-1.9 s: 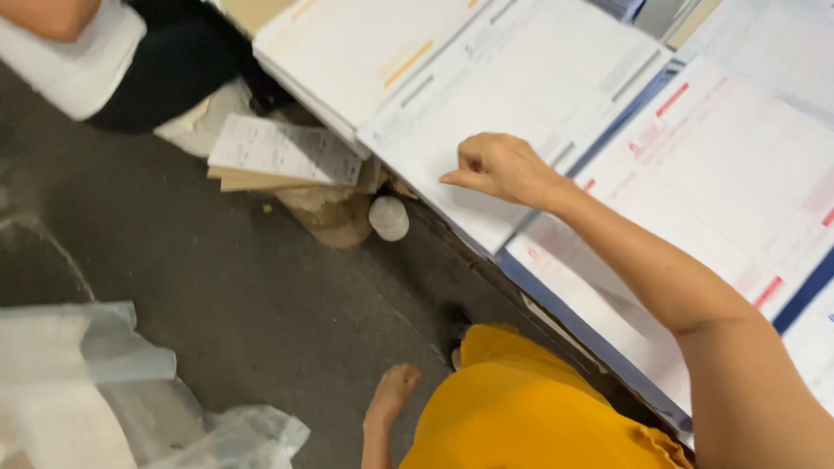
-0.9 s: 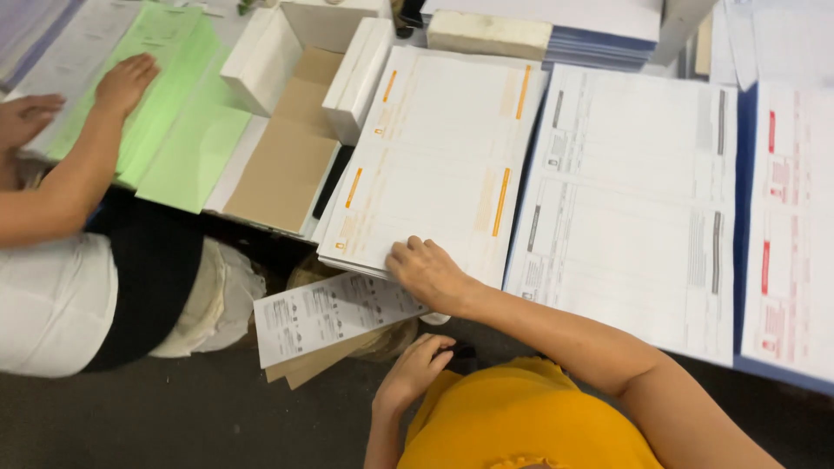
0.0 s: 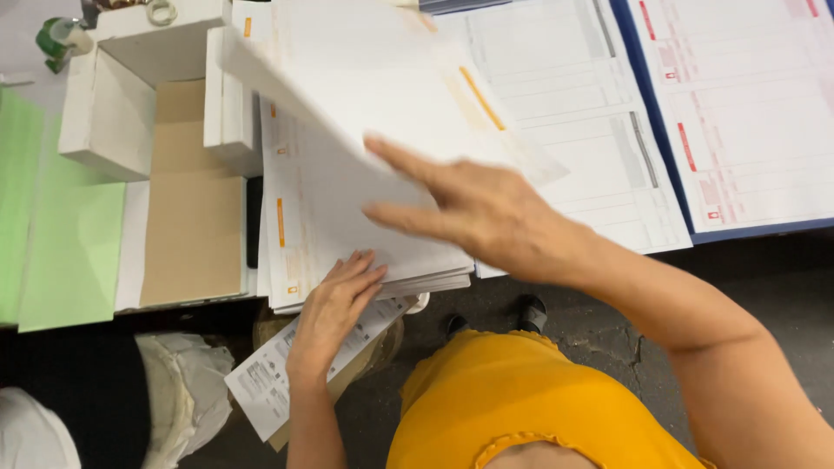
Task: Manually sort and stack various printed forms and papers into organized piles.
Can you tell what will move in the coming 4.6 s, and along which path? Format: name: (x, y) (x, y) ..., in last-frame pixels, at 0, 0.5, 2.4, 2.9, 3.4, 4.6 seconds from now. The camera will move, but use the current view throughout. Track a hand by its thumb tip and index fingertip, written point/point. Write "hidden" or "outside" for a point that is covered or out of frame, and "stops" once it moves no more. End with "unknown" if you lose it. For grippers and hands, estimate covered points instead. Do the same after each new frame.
set of white forms with orange-printed top sheet: (397, 85) (562, 121) (624, 145) outside outside outside
set of white forms with orange-printed top sheet: (345, 208) (363, 164) (491, 152) (686, 138) (663, 129) outside
left hand: (378, 285)/(383, 263) (355, 278)/(349, 275) (426, 253)/(446, 227) (605, 288)/(603, 281) (567, 255)/(559, 249) outside
right hand: (419, 209)/(375, 202) (570, 284)/(573, 236) (645, 154)/(653, 157) outside (776, 241)/(771, 228) outside

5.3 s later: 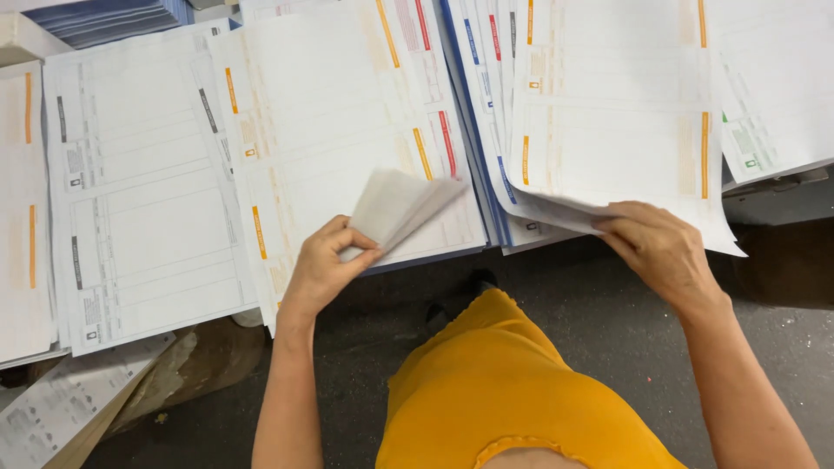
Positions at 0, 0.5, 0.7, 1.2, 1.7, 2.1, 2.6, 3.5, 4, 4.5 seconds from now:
set of white forms with orange-printed top sheet: (615, 111) (687, 74) outside outside outside outside outside outside outside outside
set of white forms with orange-printed top sheet: (339, 143) (343, 151) (368, 109) (571, 111) (585, 118) (585, 102) (671, 76) (715, 133) outside outside
left hand: (378, 255)/(374, 252) (325, 234)/(306, 216) (402, 220)/(419, 182) (631, 240)/(625, 226) (616, 224)/(603, 224) (577, 195)/(568, 194) (692, 182)/(733, 143) (793, 175)/(777, 172) outside outside
right hand: (599, 231)/(601, 225) (719, 68)/outside outside outside (806, 215)/(805, 206) outside outside outside/(801, 99) outside outside

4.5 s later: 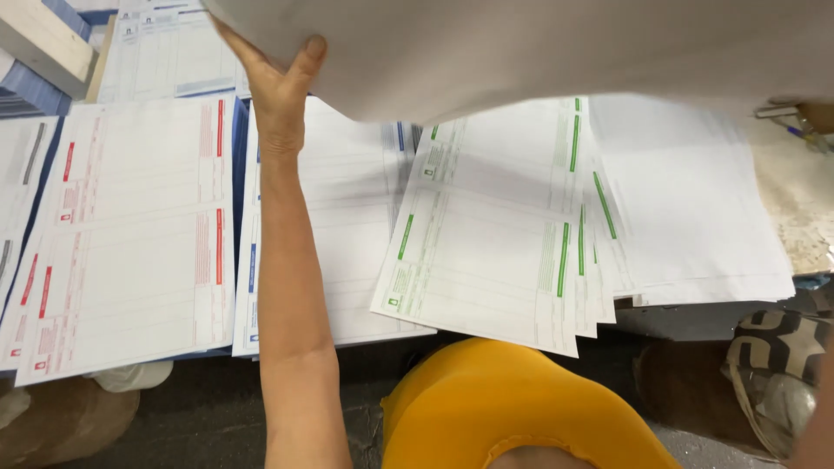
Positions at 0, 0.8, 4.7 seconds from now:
set of white forms with orange-printed top sheet: (547, 46) (570, 61) (538, 115)
set of white forms with orange-printed top sheet: (547, 46) (570, 61) (538, 115)
left hand: (328, 60)/(233, 2) (367, 63)/(352, 36) (361, 170)/(333, 134)
right hand: (780, 90)/(790, 61) (743, 85)/(749, 76) unknown

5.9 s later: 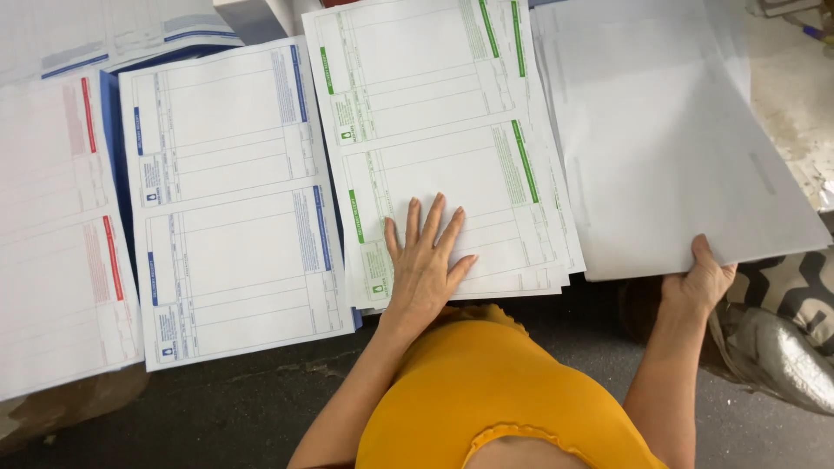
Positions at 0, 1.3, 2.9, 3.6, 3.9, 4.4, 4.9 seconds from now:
set of white forms with orange-printed top sheet: (671, 143) (572, 176) hidden hidden hidden hidden hidden
set of white forms with orange-printed top sheet: (671, 143) (572, 176) hidden hidden hidden hidden hidden
left hand: (475, 259)/(460, 216) (315, 289)/(328, 280) (248, 352)/(242, 355) (98, 438)/(92, 412) (31, 399)/(60, 363) (48, 320)/(50, 303) (47, 317)/(51, 295)

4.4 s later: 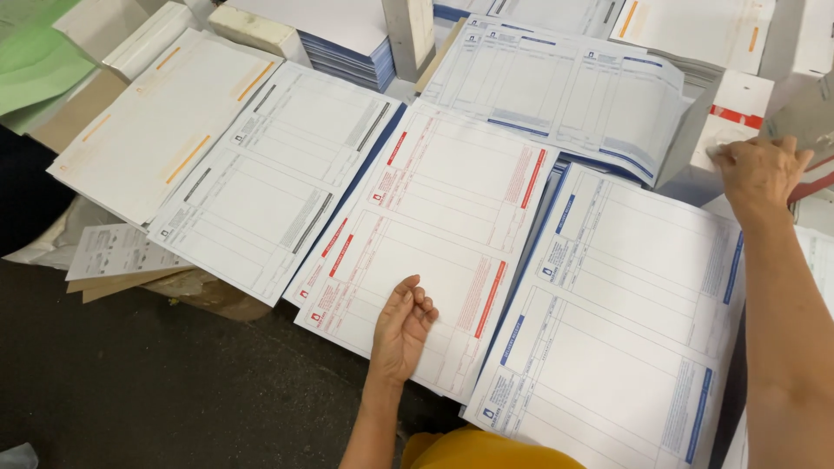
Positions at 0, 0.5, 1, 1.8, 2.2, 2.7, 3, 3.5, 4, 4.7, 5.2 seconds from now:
set of white forms with orange-printed top sheet: (167, 124) (167, 124) (167, 124) (167, 124) (167, 124) (167, 124) (158, 127) (96, 120) (286, 198) (296, 203) (315, 223)
set of white forms with orange-printed top sheet: hidden hidden hidden hidden hidden hidden hidden (100, 133) (119, 123) (130, 130) (119, 145)
left hand: (414, 294)/(419, 279) (420, 294)/(425, 274) (454, 347)/(469, 318) (199, 336)/(197, 320) (166, 306)/(167, 323) (164, 258)/(171, 244) (142, 227)/(143, 207) (170, 218)/(182, 205) (152, 166)/(153, 156) (182, 203)/(188, 181) (194, 221)/(210, 213)
right hand: (725, 164)/(726, 162) (717, 168)/(730, 156) (497, 346)/(509, 343) (256, 316)/(254, 313) (226, 226)/(231, 227) (186, 216)/(187, 202) (183, 200)/(195, 205) (149, 187)/(121, 166) (287, 283)/(295, 269) (285, 298)/(304, 300) (330, 267)/(334, 270)

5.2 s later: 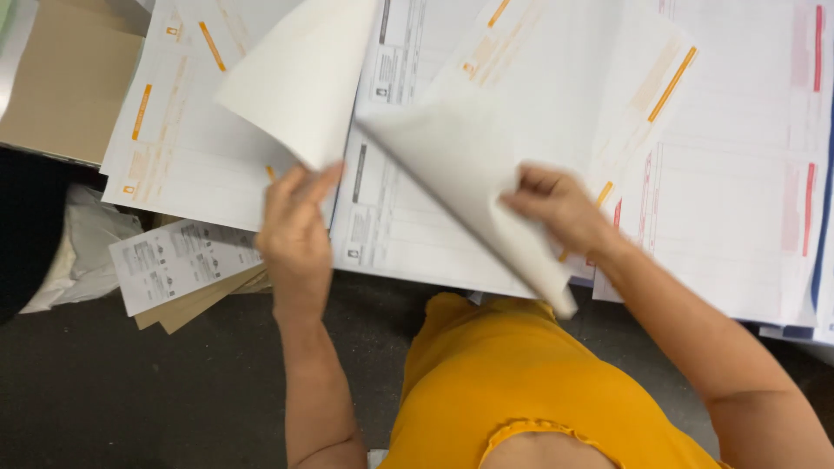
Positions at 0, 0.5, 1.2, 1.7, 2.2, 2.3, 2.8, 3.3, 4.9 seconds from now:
set of white forms with orange-printed top sheet: (534, 143) (789, 152) (709, 170) (727, 158) outside outside outside outside outside
set of white forms with orange-printed top sheet: (293, 85) (389, 145) (424, 130) (673, 131) outside outside outside outside outside
left hand: (318, 196)/(343, 176) (431, 252)/(435, 244) (380, 194)/(367, 197) (478, 213)/(513, 183) (705, 322)/(717, 310) (709, 318)/(724, 305) (646, 251)/(633, 237) (733, 264)/(758, 225) outside
right hand: (509, 199)/(512, 201) (766, 204)/(761, 212) (655, 272)/(665, 268) (759, 198)/(756, 171) unknown

